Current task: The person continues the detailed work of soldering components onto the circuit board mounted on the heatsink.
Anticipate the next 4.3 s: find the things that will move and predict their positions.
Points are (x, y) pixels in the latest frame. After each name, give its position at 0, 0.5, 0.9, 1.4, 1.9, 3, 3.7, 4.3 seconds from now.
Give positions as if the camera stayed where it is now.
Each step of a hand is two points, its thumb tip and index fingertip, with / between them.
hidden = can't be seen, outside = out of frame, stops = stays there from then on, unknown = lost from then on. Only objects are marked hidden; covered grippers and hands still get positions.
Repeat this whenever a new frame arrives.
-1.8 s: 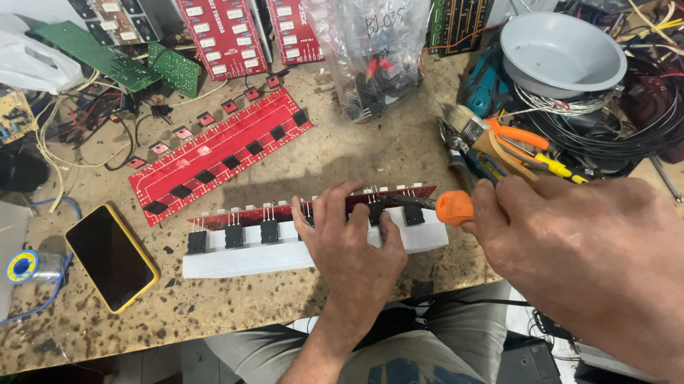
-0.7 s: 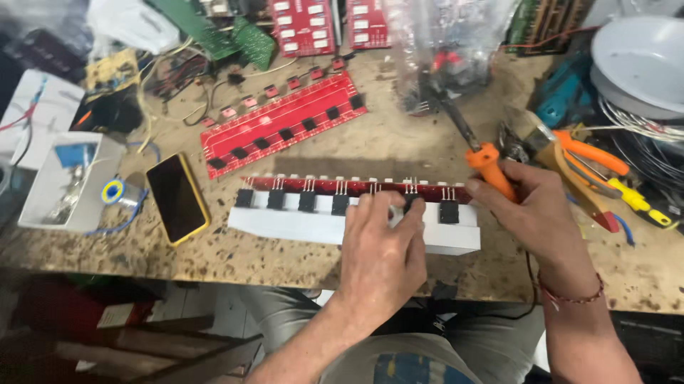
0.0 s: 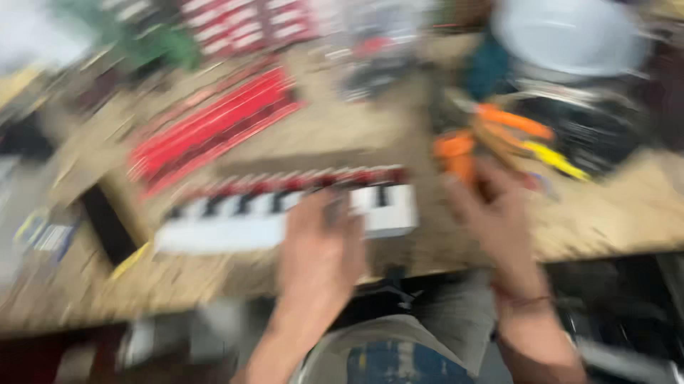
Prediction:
orange-handled soldering iron: (454, 147) (379, 232) (321, 220) (343, 174) (309, 190) hidden (440, 179) (435, 181)
wooden-handled paintbrush: (492, 141) (492, 141) (502, 146) (310, 344) hidden hidden hidden hidden
left hand: (352, 219)/(347, 199) (384, 279)/(391, 269) (346, 281)/(362, 291) (338, 252)/(358, 251) (313, 275)/(336, 265) (369, 187)/(327, 160) (368, 185)/(335, 173) (366, 185)/(336, 175)
right hand: (448, 179)/(448, 177) (409, 275)/(409, 239) (515, 175)/(549, 152) (413, 367)/(398, 340) outside unknown

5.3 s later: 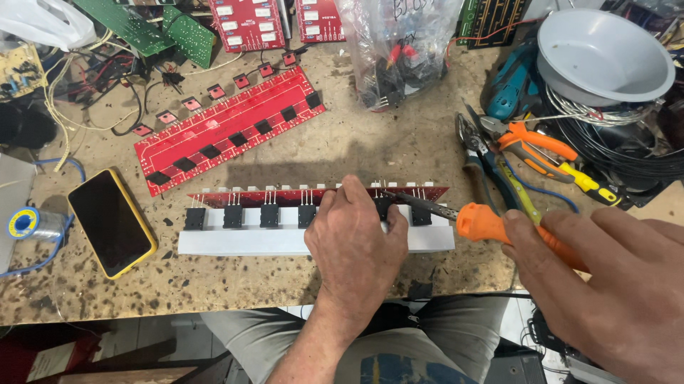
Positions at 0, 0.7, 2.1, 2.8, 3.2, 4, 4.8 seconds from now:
orange-handled soldering iron: (473, 221) (473, 220) (476, 215) (476, 215) (474, 215) (490, 212) (510, 205)
right hand: (512, 246)/(514, 223) (534, 241)/(510, 228) (564, 233)/(520, 227) (543, 240)/(516, 224) (535, 243)/(514, 225) (606, 233)/(537, 227) (591, 241)/(566, 210)

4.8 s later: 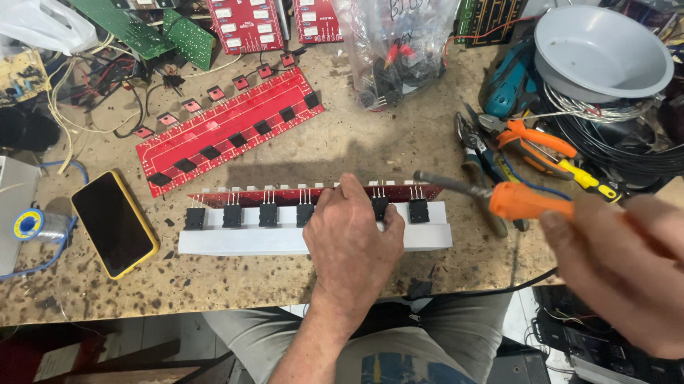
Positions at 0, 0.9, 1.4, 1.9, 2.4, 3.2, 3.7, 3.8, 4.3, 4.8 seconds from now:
orange-handled soldering iron: (507, 201) (529, 169) (472, 173) (466, 186) (487, 225) (500, 252) (513, 256) (519, 258) (542, 290) (518, 241)
red circuit board with aluminium heatsink: (312, 220) (319, 218) (318, 222) (314, 226) (315, 251) (320, 261) stops
left hand: (387, 210)/(355, 192) (358, 258)/(328, 181) (351, 254)/(329, 191) (352, 259)/(328, 195) (346, 288)/(330, 235) (356, 310)/(365, 257) (354, 295)/(389, 276) (353, 290)/(396, 280) (353, 300)/(396, 276) (351, 298)/(396, 278)
right hand: (587, 235)/(562, 205) (513, 209)/(511, 195) (452, 205)/(449, 187) (436, 222)/(441, 201) (445, 257)/(452, 236) (452, 279)/(459, 260) (505, 292)/(495, 289) (521, 294)/(525, 272) (564, 312)/(572, 289) (508, 275)/(515, 261)

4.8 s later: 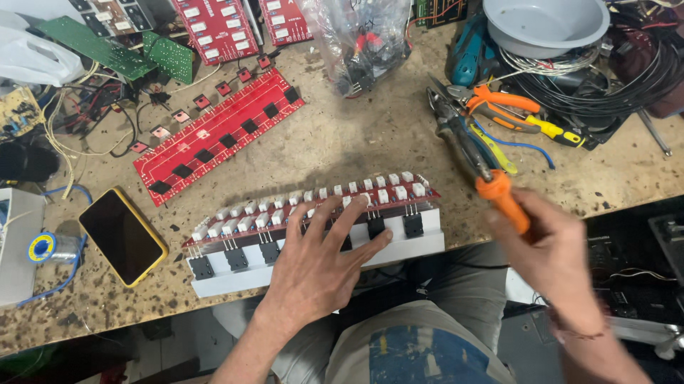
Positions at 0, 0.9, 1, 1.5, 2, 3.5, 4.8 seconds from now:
orange-handled soldering iron: (493, 186) (437, 167) (438, 168) (475, 182) (434, 221) (498, 200) (456, 233)
red circuit board with aluminium heatsink: (315, 236) (321, 229) (320, 230) (317, 230) (308, 232) (316, 231) (331, 266)
left hand: (351, 262)/(388, 234) (369, 259)/(332, 191) (368, 252)/(332, 190) (360, 259)/(325, 189) (352, 263)/(329, 192) (336, 252)/(386, 221) (365, 302)/(372, 284)
right hand: (488, 217)/(493, 204) (430, 191)/(431, 205) (431, 191)/(431, 203) (445, 215)/(454, 198) (406, 247)/(396, 222) (494, 230)/(503, 222) (447, 261)/(441, 255)

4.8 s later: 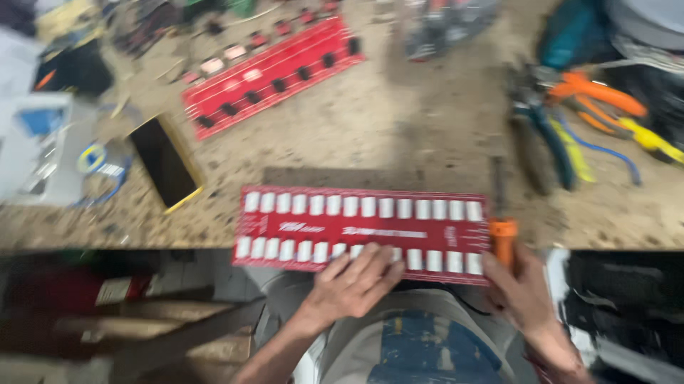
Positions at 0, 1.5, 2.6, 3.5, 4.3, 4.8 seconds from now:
orange-handled soldering iron: (502, 229) (514, 231) (607, 246) (621, 243) (558, 198) (546, 185)
red circuit board with aluminium heatsink: (361, 235) (352, 257) (372, 281) (425, 259) (374, 222) (371, 217)
left hand: (391, 279)/(402, 263) (244, 278)/(246, 255) (264, 353)/(249, 312) (273, 320)/(263, 254) (248, 238)/(267, 234) (248, 221)/(271, 216)
right hand: (486, 256)/(479, 249) (477, 278)/(475, 243) (521, 295)/(554, 234) (588, 256)/(633, 201) (511, 230)/(529, 254) (508, 208)/(518, 235)

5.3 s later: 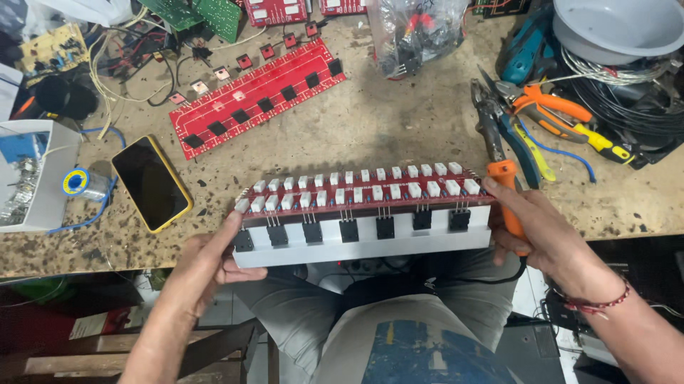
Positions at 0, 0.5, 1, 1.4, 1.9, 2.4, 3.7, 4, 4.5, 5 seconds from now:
orange-handled soldering iron: (501, 171) (520, 141) (510, 100) (508, 93) (504, 130) (502, 152) (552, 185) (535, 200) (524, 201) (519, 204)
red circuit board with aluminium heatsink: (362, 215) (361, 207) (358, 185) (360, 178) (360, 185) (358, 189) stops
left hand: (239, 216)/(263, 239) (243, 193)/(262, 214) (252, 165)/(258, 209) (250, 158)/(253, 215) (245, 169)/(255, 224) (246, 172)/(194, 171) (440, 210)/(432, 180) (444, 216)/(433, 185) stops
right hand: (484, 181)/(485, 216) (482, 167)/(500, 203) (475, 141)/(475, 144) (471, 134)/(477, 141) (464, 152)/(467, 150) (468, 161)/(473, 146) (576, 205)/(585, 179) (557, 217)/(566, 194) (550, 218)/(558, 190) (541, 224)/(551, 194)

